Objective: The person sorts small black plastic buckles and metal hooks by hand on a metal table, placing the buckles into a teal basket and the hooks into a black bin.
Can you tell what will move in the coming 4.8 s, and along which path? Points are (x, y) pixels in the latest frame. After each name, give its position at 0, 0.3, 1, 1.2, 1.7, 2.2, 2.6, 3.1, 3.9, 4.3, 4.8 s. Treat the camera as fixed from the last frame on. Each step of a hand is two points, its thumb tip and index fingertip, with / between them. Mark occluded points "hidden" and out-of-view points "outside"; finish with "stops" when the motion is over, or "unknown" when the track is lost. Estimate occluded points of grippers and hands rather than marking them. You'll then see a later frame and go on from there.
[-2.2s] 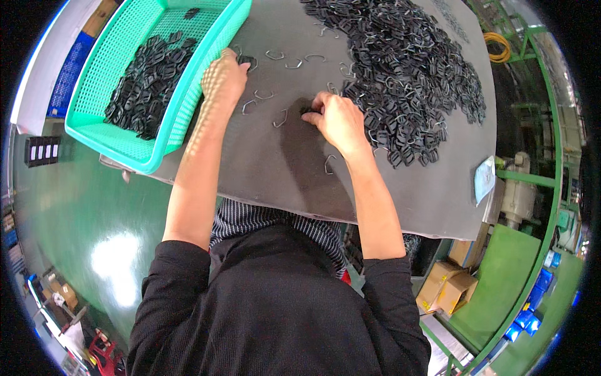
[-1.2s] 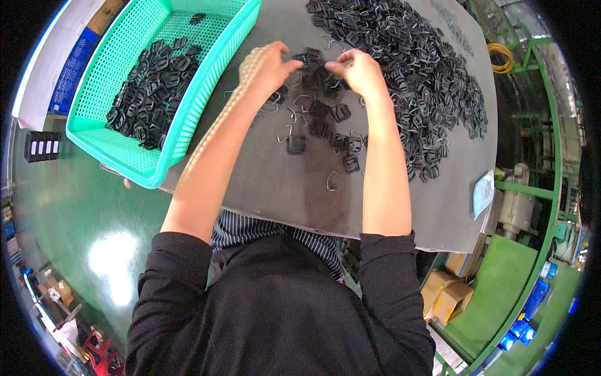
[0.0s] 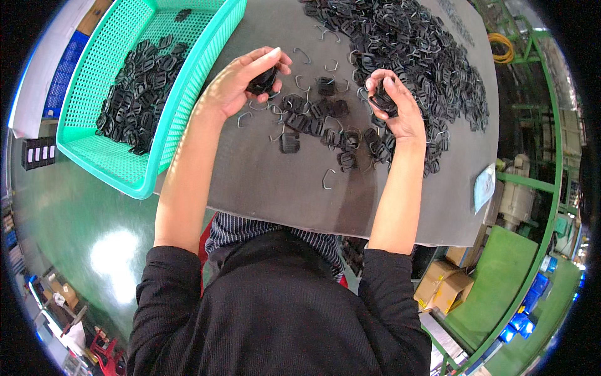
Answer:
handful of black buckles: (384, 98) (340, 106) hidden hidden hidden hidden hidden hidden hidden hidden hidden
handful of black buckles: hidden hidden hidden hidden (279, 80) (299, 96) (286, 79) (245, 110) (228, 120) (242, 107) (264, 88)
handful of black buckles: hidden hidden hidden (329, 82) (352, 61) (355, 87) hidden hidden hidden (376, 167) (380, 122)
left hand: (284, 57)/(288, 67) (322, 110)/(313, 96) (232, 77)/(224, 62) (278, 83)/(269, 72) (284, 76)/(282, 69) (301, 97)/(283, 89) (286, 71)/(275, 84) (273, 114)/(273, 111) (256, 117)/(255, 116) (309, 111)/(295, 98) (293, 99)/(278, 104)
right hand: (382, 79)/(374, 84) (337, 111)/(349, 103) (311, 47)/(320, 31) (325, 80)/(335, 76) (336, 68)/(348, 64) (343, 86)/(343, 79) (318, 130)/(331, 121) (298, 111)/(310, 106) (354, 141)/(362, 137) (367, 154)/(367, 149) (364, 123)/(364, 117)

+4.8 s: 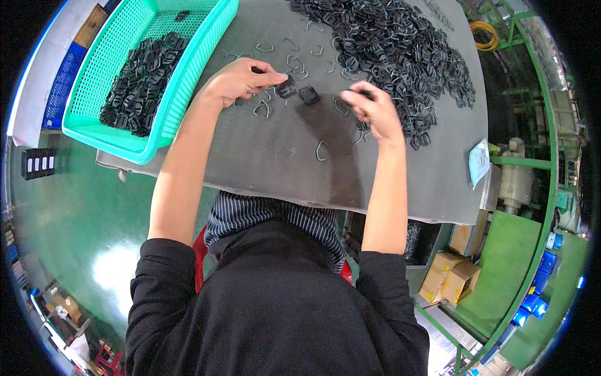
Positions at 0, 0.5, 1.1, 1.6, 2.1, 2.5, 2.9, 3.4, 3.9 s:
handful of black buckles: (366, 96) (357, 101) (370, 106) (236, 52) hidden hidden hidden hidden hidden
left hand: (285, 78)/(271, 85) (284, 75)/(276, 77) (264, 58)/(275, 64) (126, 71)/(118, 61) (266, 219)/(264, 215) (290, 211)/(290, 200) (289, 203)/(290, 196) (284, 202)/(284, 196) (292, 179)/(289, 175)
right hand: (351, 97)/(351, 93) (352, 102)/(359, 92) (358, 91)/(354, 86) (228, 64)/(243, 49) (190, 56)/outside (359, 136)/(361, 114) (372, 153)/(373, 137) (384, 146)/(413, 136) (347, 83)/(357, 70)

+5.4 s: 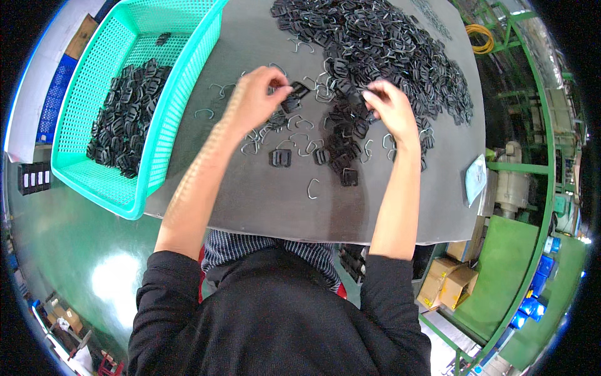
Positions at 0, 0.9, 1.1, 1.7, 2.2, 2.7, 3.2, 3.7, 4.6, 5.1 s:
handful of black buckles: hidden hidden (235, 79) (229, 80) (234, 102) (262, 97) (261, 90) (256, 92) (257, 99) (275, 64)
handful of black buckles: hidden hidden (295, 76) (335, 76) (324, 84) (357, 90) hidden hidden hidden (339, 113)
left hand: (287, 89)/(283, 86) (271, 80)/(265, 68) (251, 74)/(246, 70) (248, 76)/(248, 78) (246, 104)/(244, 97) (279, 100)/(267, 96) (262, 91)/(256, 98) (258, 92)/(252, 97) (275, 98)/(272, 102) (297, 65)/(284, 64)
right hand: (358, 94)/(359, 89) (284, 72)/(296, 62) (296, 75)/(307, 73) (320, 49)/(317, 52) (304, 73)/(304, 73) (340, 89)/(347, 91) (310, 93)/(316, 90) (336, 97)/(343, 95) (356, 111)/(358, 114) (326, 118)/(331, 109)

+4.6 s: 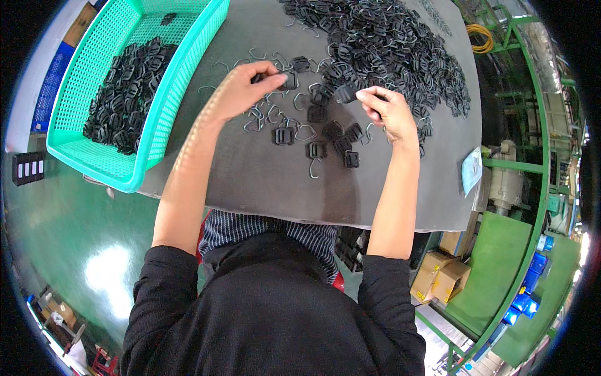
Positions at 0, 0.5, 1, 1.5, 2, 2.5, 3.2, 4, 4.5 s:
handful of black buckles: (262, 78) (280, 46) (264, 82) (293, 93) hidden hidden hidden hidden hidden
handful of black buckles: hidden (342, 96) (356, 101) (369, 124) (323, 115) (226, 68) hidden hidden hidden
handful of black buckles: hidden hidden hidden hidden hidden hidden (332, 127) (301, 134) (287, 147)
handful of black buckles: hidden hidden hidden hidden hidden hidden (354, 129) (364, 144) (349, 154)
left hand: (280, 78)/(276, 82) (302, 47)/(289, 47) (289, 59)/(294, 66) (301, 102)/(290, 80) (286, 91)/(280, 78) (107, 72)/(96, 63) (330, 130)/(321, 118) (312, 143)/(305, 136) (288, 122)/(305, 130)
right hand: (358, 94)/(360, 98) (329, 100)/(333, 92) (337, 98)/(342, 99) (365, 94)/(359, 96) (304, 126)/(314, 113) (218, 85)/(234, 69) (352, 129)/(366, 123) (355, 148)/(360, 144) (336, 158)/(350, 149)

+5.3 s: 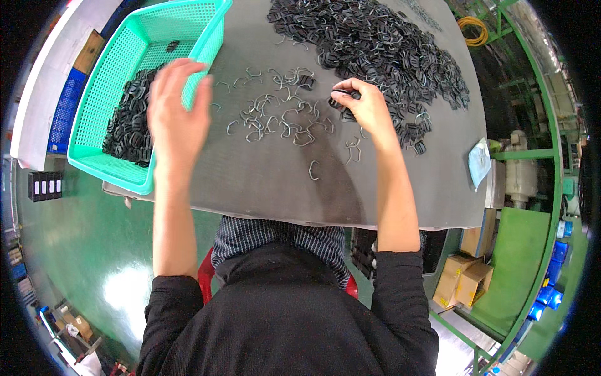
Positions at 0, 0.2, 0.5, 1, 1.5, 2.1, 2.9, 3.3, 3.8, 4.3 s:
handful of black buckles: (344, 97) (354, 100) (364, 106) (377, 119) hidden hidden hidden hidden hidden hidden
black plastic buckle: hidden hidden (336, 114) (336, 114) (336, 114) (336, 101) (331, 109) (332, 118) (324, 125) (319, 118)
black plastic buckle: hidden hidden hidden hidden (354, 117) (354, 104) (354, 106) (349, 111) (338, 118) (332, 108)
left hand: (209, 81)/(205, 67) (297, 86)/(294, 75) (304, 94)/(298, 78) (291, 96)/(283, 92) (317, 102)/(317, 92) (333, 101)/(327, 86) (324, 99)/(330, 97) (327, 106)/(330, 104) (323, 107)/(331, 113) (323, 102)/(327, 107)
right hand: (332, 96)/(334, 89) (348, 105)/(348, 93) (358, 116)/(354, 96) (369, 121)/(364, 98) (373, 125)/(375, 79) (359, 111)/(370, 87) (362, 113)/(368, 103) (359, 115)/(360, 104) (348, 114)/(344, 104) (342, 109)/(338, 104)

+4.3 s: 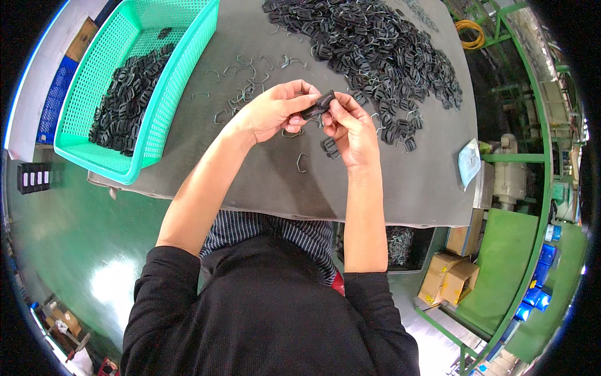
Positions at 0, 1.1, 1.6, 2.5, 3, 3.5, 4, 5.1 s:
black plastic buckle: (311, 110) (292, 97) hidden hidden hidden hidden hidden hidden
bunch of metal hooks: (244, 86) (244, 86) (244, 86) (262, 101) (268, 111) (261, 130) (278, 135) (422, 257)
metal hook: (300, 163) (300, 163) (300, 163) (300, 163) (300, 163) (293, 173) hidden hidden
left hand: (316, 94)/(319, 99) (296, 86)/(303, 89) (321, 142)/(310, 132) (262, 58)/(245, 35) (268, 79)/(277, 62) (241, 117)/(230, 86) (268, 182)/(260, 116) (430, 253)/(440, 240)
right hand: (334, 102)/(331, 98) (350, 134)/(356, 126) (351, 99)/(356, 96) (282, 91)/(305, 65) (271, 90)/(284, 62) (282, 187)/(304, 143) (357, 169)/(383, 145) (428, 282)/(437, 276)

